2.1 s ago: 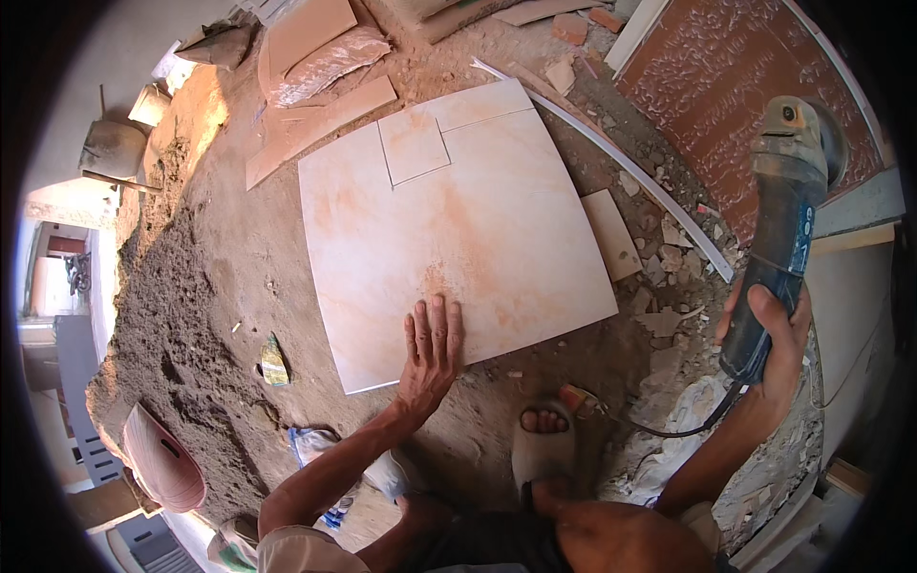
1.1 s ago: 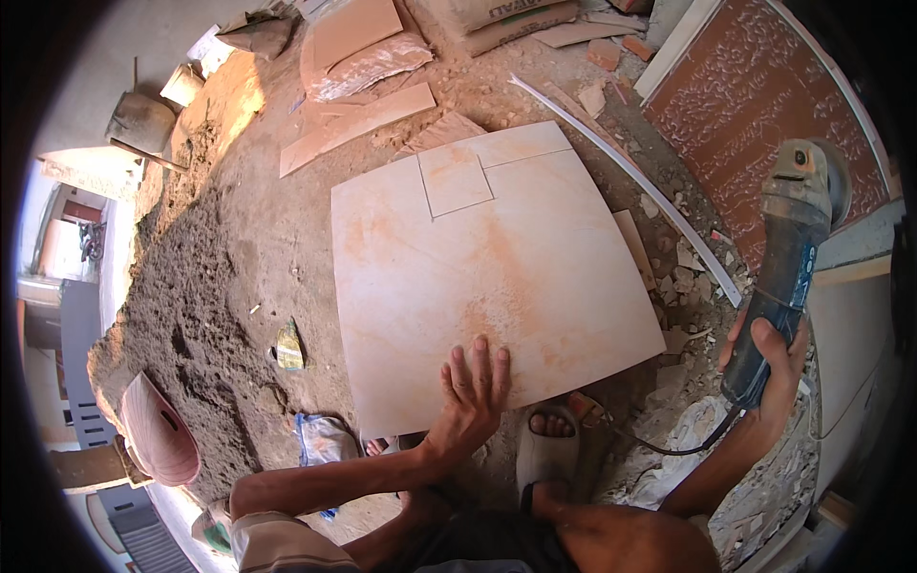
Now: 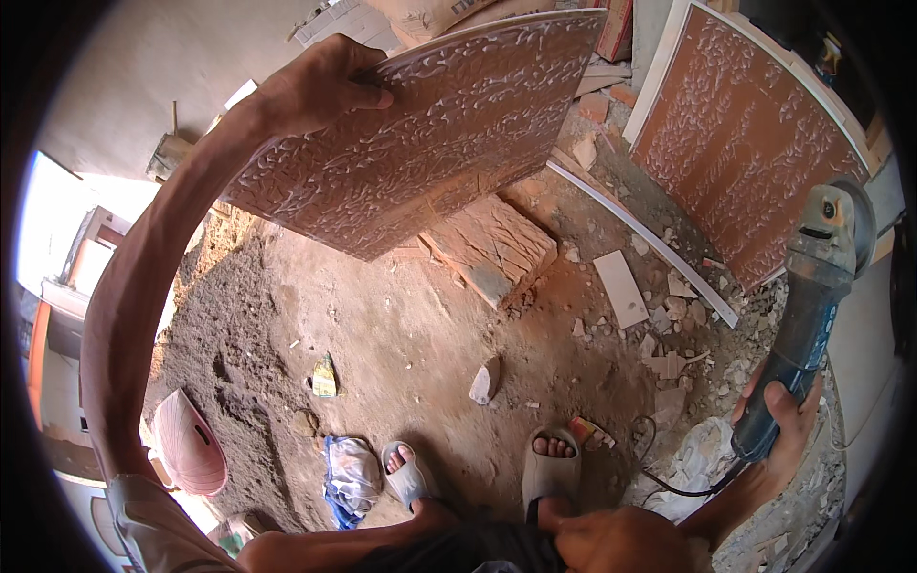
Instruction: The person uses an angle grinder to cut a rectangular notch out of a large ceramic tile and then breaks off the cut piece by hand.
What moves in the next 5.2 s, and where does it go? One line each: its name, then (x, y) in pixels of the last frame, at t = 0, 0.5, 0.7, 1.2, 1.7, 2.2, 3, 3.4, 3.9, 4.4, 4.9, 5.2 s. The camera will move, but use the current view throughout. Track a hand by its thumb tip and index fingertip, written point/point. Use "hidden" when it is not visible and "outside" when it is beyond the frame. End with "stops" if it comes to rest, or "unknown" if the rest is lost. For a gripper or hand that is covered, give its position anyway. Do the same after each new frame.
large ceramic tile: (423, 136) (387, 152) (376, 194) (371, 223) (383, 230) (418, 281) (419, 299) (410, 306) (418, 305) (423, 310) stops
blue angle grinder: (811, 308) (759, 306) (752, 311) (745, 309) (738, 317) (638, 219) (417, 238) (410, 254) (429, 270) stops
left hand: (381, 100)/(383, 89) (348, 62)/(338, 72) (285, 126)/(285, 134) (277, 167)/(280, 168) (268, 202)/(273, 205) (315, 308)/(320, 305) (335, 340)/(340, 345) (334, 345)/(341, 349) (333, 336)/(341, 339) stops
right hand: (778, 379)/(780, 346) (741, 366)/(750, 334) (734, 366)/(740, 339) (717, 371)/(734, 334) (706, 381)/(722, 348) (612, 287)/(634, 258) (415, 281)/(440, 260) (411, 291)/(431, 270) (426, 308)/(451, 284) stops

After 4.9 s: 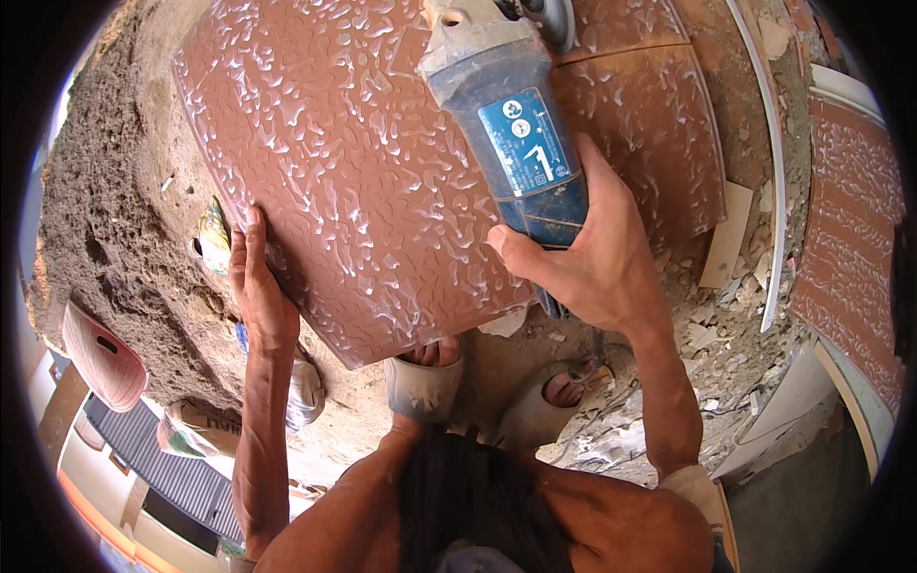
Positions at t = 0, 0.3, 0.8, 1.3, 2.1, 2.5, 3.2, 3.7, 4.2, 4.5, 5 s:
large ceramic tile: (430, 150) (430, 152) (432, 149) (430, 154) (429, 149) (420, 135) (421, 109) (420, 91) stops
blue angle grinder: (506, 117) (505, 121) (506, 126) (508, 132) (513, 134) (512, 130) (505, 118) (501, 113) (500, 108) (497, 104) (494, 101)
left hand: (257, 221)/(269, 215) (256, 210)/(269, 210) (252, 219)/(269, 207) (254, 219)/(269, 212) (255, 215)/(268, 220) (260, 226)/(275, 218) (264, 224)/(280, 218) (268, 226)/(281, 228) stops
right hand: (500, 234)/(531, 166) (500, 237)/(534, 170) (500, 245)/(533, 180) (503, 249)/(533, 186) (507, 252)/(539, 188) (502, 244)/(533, 175) (500, 229)/(535, 161) (498, 224)/(531, 152) (495, 217)/(528, 150) (494, 216)/(528, 152) (490, 211)/(524, 144)

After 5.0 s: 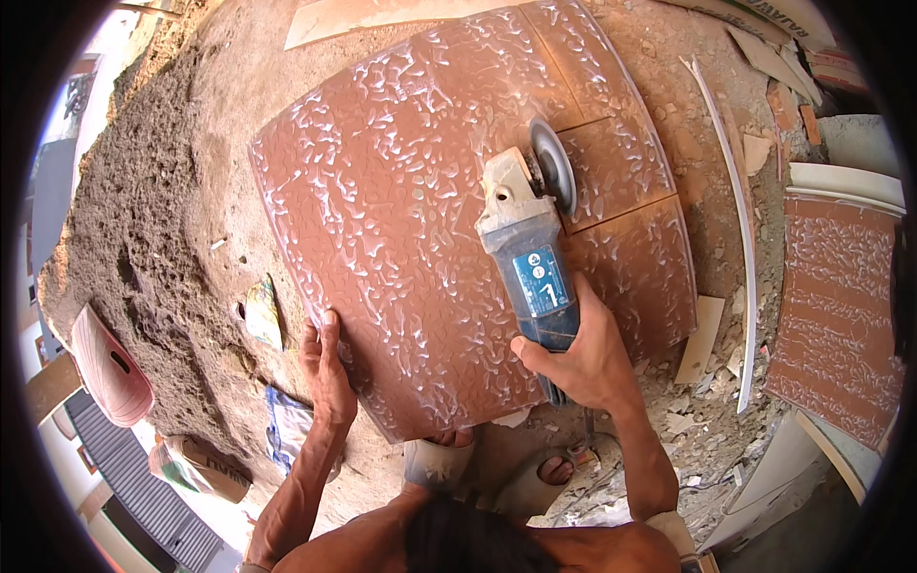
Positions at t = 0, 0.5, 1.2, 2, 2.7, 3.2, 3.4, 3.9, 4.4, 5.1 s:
large ceramic tile: (461, 222) (463, 237) (465, 247) (481, 247) (488, 224) (475, 211) stops
blue angle grinder: (529, 258) (529, 272) (533, 286) (640, 331) (648, 303) (584, 186) (587, 161) (581, 156) stops
left hand: (329, 317)/(339, 317) (326, 316)/(336, 314) (324, 314)/(333, 314) (375, 369)/(385, 360) (307, 274)/(319, 274) (289, 183)/(304, 186) (285, 186)/(300, 186) stops
right hand: (520, 342)/(546, 289) (524, 355)/(551, 304) (530, 371)/(557, 320) (599, 426)/(629, 350) (614, 394)/(640, 327) (566, 284)/(592, 241) (566, 257)/(592, 222) (563, 246)/(588, 216) (561, 250)/(586, 218) (558, 249)/(579, 221)

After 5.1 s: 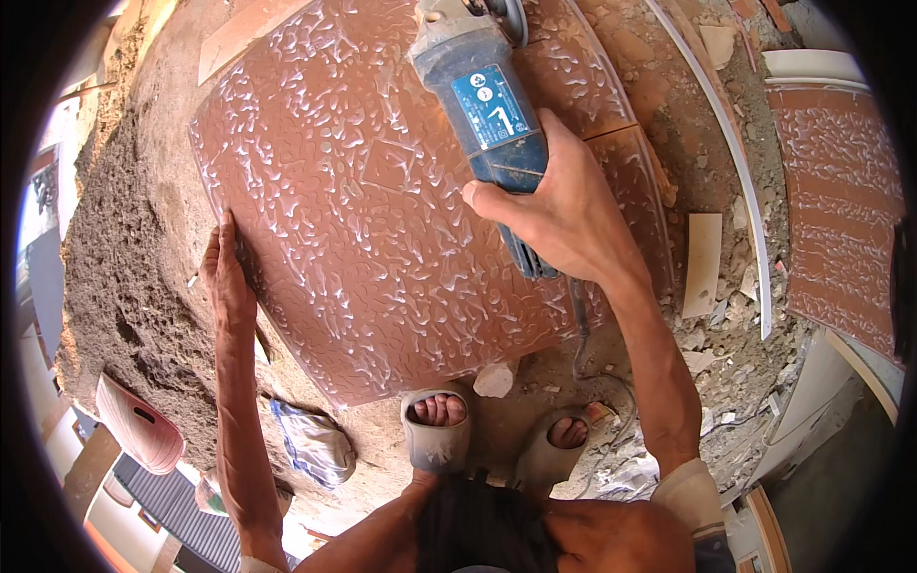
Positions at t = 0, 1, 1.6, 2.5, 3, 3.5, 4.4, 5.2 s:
large ceramic tile: (415, 183) (416, 179) (415, 181) (418, 179) (417, 178) (428, 205) (437, 226) (438, 229)
blue angle grinder: (477, 89) (472, 81) (472, 84) (476, 84) (477, 100) (720, 171) (461, 178) (455, 170)
left hand: (225, 218)/(238, 213) (225, 221)/(239, 215) (226, 220)/(240, 214) (228, 217)/(241, 224) (231, 220)/(242, 233) (300, 336)/(311, 338) (373, 420)/(385, 410) (382, 426)/(391, 399)
right hand: (476, 195)/(502, 156) (476, 190)/(503, 156) (476, 190)/(504, 154) (476, 191)/(503, 155) (482, 219)/(511, 170) (665, 286)/(678, 221) (447, 288)/(485, 226) (445, 271)/(479, 227)

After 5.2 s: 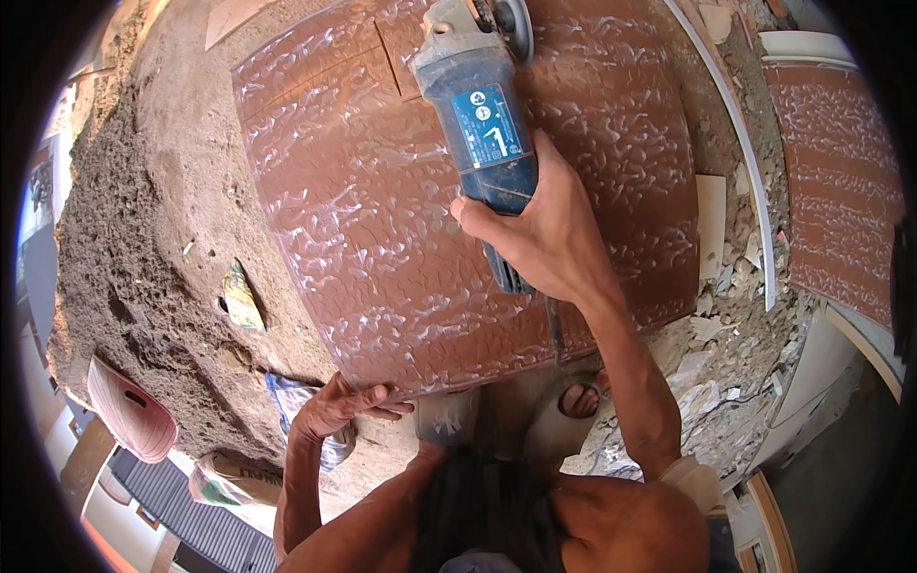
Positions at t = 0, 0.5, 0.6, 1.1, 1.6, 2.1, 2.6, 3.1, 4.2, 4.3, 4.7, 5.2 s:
large ceramic tile: (447, 186) (451, 187) (450, 187) (452, 190) (459, 193) (463, 197) (462, 200) (458, 200) (451, 200) (447, 201) (441, 200) (440, 203)
blue angle grinder: (476, 107) (476, 105) (476, 103) (475, 104) (478, 104) (480, 106) (480, 109) (481, 109) (366, 180) (366, 179) (368, 178) (373, 181)
left hand: (387, 392)/(394, 366) (387, 390)/(398, 373) (387, 391)/(399, 373) (387, 390)/(396, 373) (389, 392)/(396, 370) (390, 391)/(399, 372) (389, 391)/(397, 372) (391, 391)/(393, 364) (444, 405)/(459, 386) stops
right hand: (463, 205)/(497, 167) (462, 204)/(493, 168) (462, 203)/(493, 168) (465, 207)/(497, 174) (469, 209)/(496, 174) (468, 205)/(495, 164) (468, 207)/(493, 162) (469, 208)/(494, 164) (377, 282)/(409, 227) (381, 280)/(411, 228) (382, 275)/(412, 225) (382, 277)/(413, 233)

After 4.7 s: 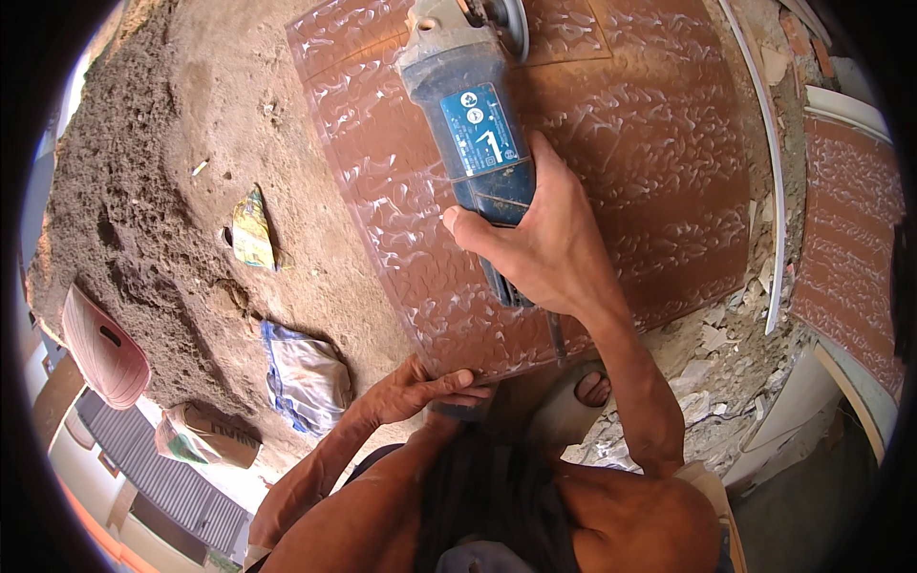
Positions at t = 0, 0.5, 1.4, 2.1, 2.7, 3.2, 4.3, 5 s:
large ceramic tile: (556, 148) (556, 150) (553, 152) (534, 167) (562, 163) stops
blue angle grinder: (464, 110) (467, 116) (464, 113) (704, 186) (815, 283) (812, 288) (857, 379) (822, 412)
small L-shaped tile offcut: hidden hidden hidden hidden outside outside (245, 102) (156, 474)
left hand: (470, 376)/(484, 360) (471, 375)/(485, 361) (468, 374)/(481, 363) (419, 311)/(423, 299) outside outside (238, 91)/(200, 101) (800, 470)/(813, 391)
right hand: (460, 215)/(494, 172) (458, 218)/(492, 181) (458, 217)/(491, 176) (650, 319)/(675, 223) (756, 372)/(775, 292) (752, 387)/(771, 308) (812, 445)/(809, 392) (757, 455)/(790, 399)

